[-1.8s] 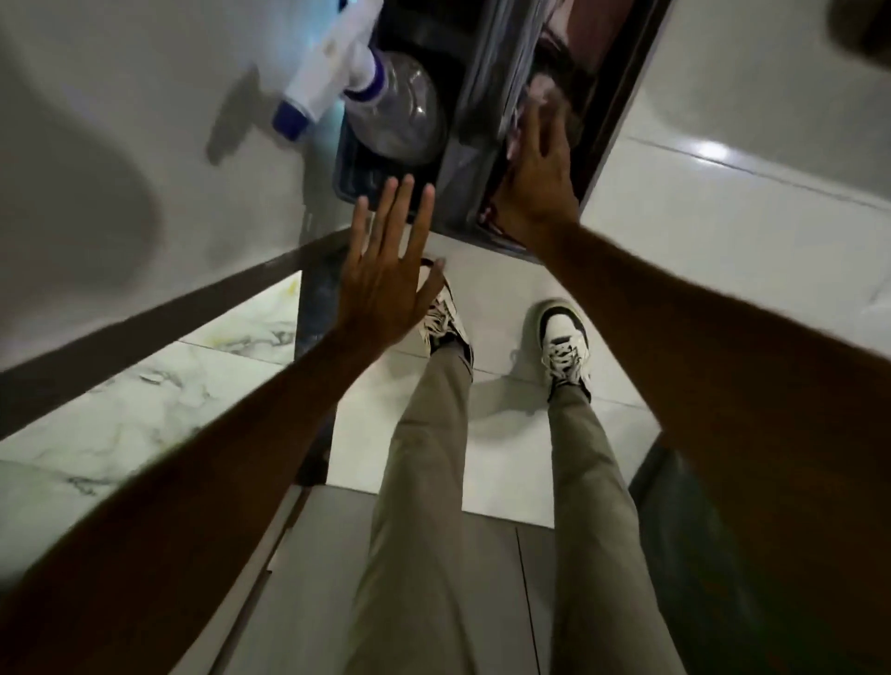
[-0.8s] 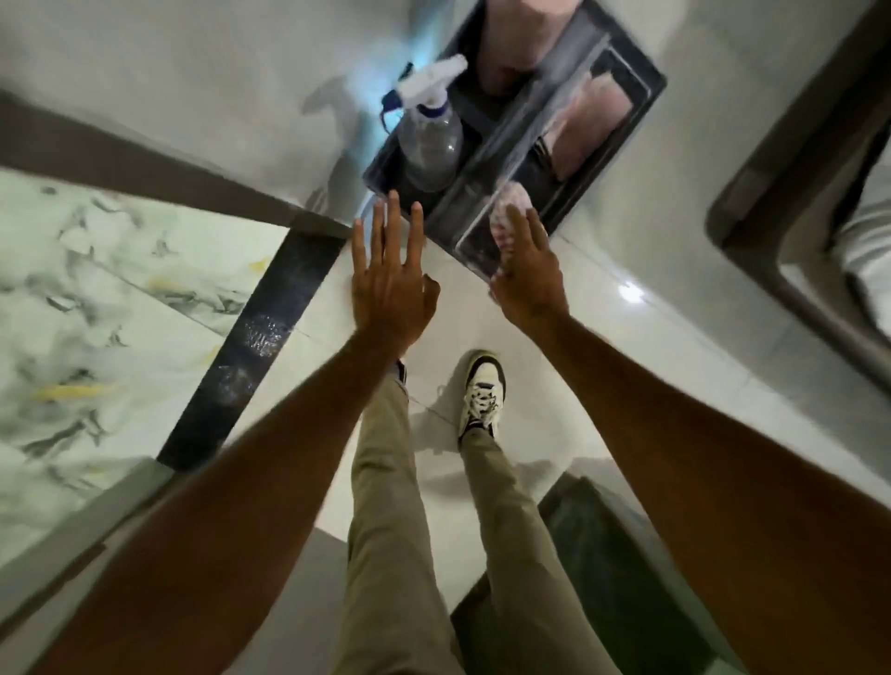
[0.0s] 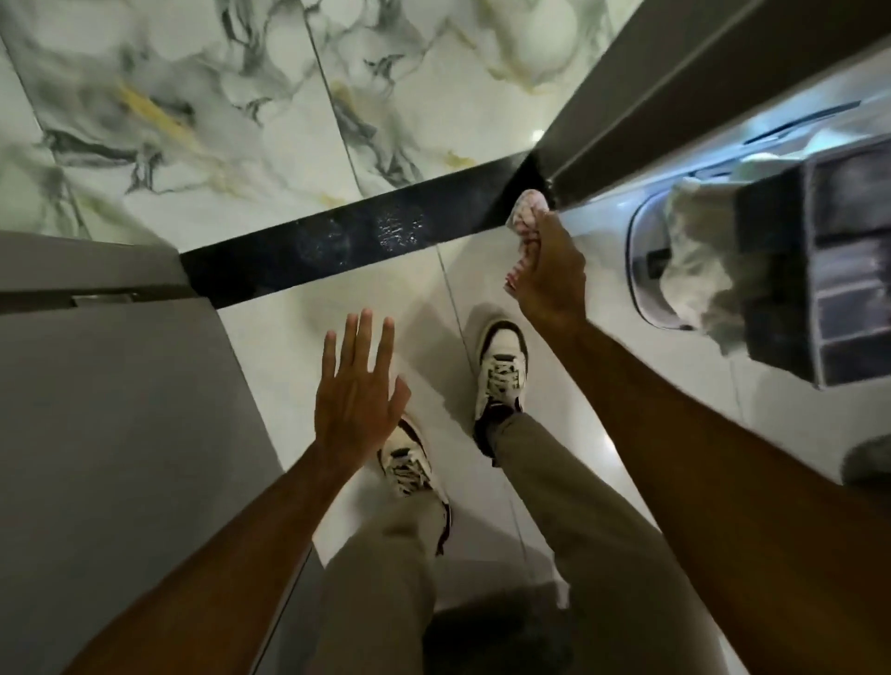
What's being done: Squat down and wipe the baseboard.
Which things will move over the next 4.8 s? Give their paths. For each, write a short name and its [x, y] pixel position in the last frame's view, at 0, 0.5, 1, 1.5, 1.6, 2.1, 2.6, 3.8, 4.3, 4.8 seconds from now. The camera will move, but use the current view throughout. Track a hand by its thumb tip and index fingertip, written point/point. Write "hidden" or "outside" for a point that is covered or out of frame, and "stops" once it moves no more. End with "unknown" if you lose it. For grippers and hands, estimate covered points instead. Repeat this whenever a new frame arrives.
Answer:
pink and white cloth: [526, 225] [491, 193] [493, 209] [475, 229] [494, 213] [496, 222] [428, 227] [394, 242] [329, 243] [277, 258]
left hand: [405, 373]/[385, 317] [422, 309]/[422, 277] [419, 306]/[418, 276] [415, 302]/[413, 272] [416, 303]/[412, 272] [416, 302]/[410, 269] [410, 307]/[404, 275] [376, 320]/[362, 293] [360, 325]/[345, 301] [334, 333]/[311, 314]
right hand: [514, 253]/[536, 210] [493, 207]/[509, 185] [494, 231]/[507, 210] [479, 253]/[488, 229] [497, 230]/[516, 209] [509, 247]/[514, 218] [444, 252]/[441, 225] [416, 264]/[411, 240] [363, 265]/[346, 238] [305, 275]/[285, 252]

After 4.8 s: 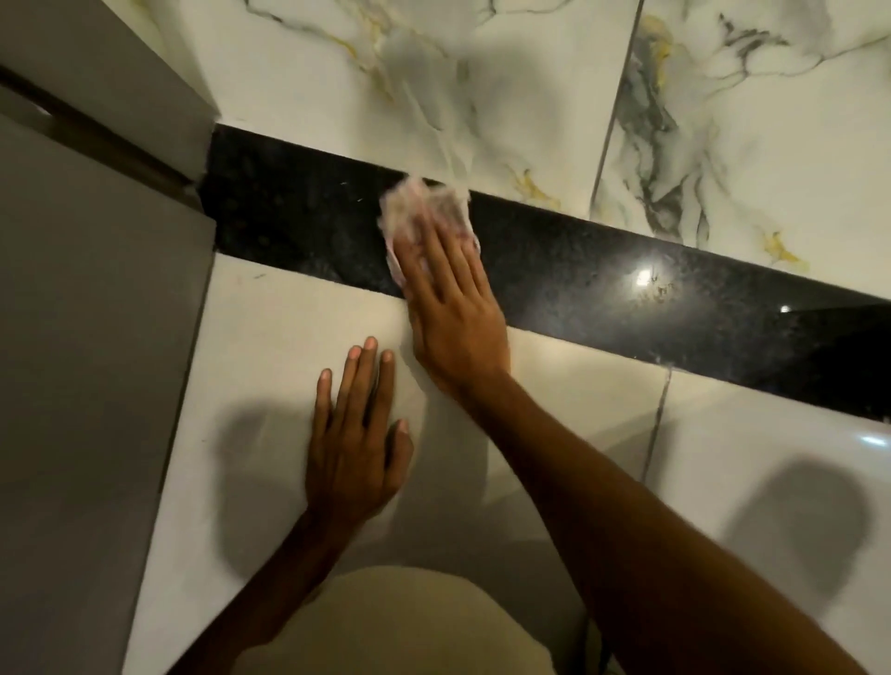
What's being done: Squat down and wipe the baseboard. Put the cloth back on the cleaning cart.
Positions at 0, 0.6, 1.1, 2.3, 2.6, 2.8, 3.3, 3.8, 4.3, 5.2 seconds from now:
pink and white cloth: [427, 225] [376, 234] [322, 148] [490, 258] [776, 287] [664, 262] [831, 252] outside outside hidden
left hand: [397, 414]/[377, 357] [386, 407]/[356, 352] [315, 391]/[273, 342] [451, 426]/[442, 363] [549, 450]/[550, 385] [586, 438]/[590, 376] [590, 439]/[601, 376] [598, 425]/[616, 362] outside/[831, 571] unknown
right hand: [417, 288]/[412, 227] [380, 300]/[362, 247] [318, 205]/[305, 140] [482, 326]/[476, 265] [717, 313]/[761, 276] [623, 317]/[648, 263] [770, 275]/[818, 238] [823, 307]/[870, 282] outside unknown

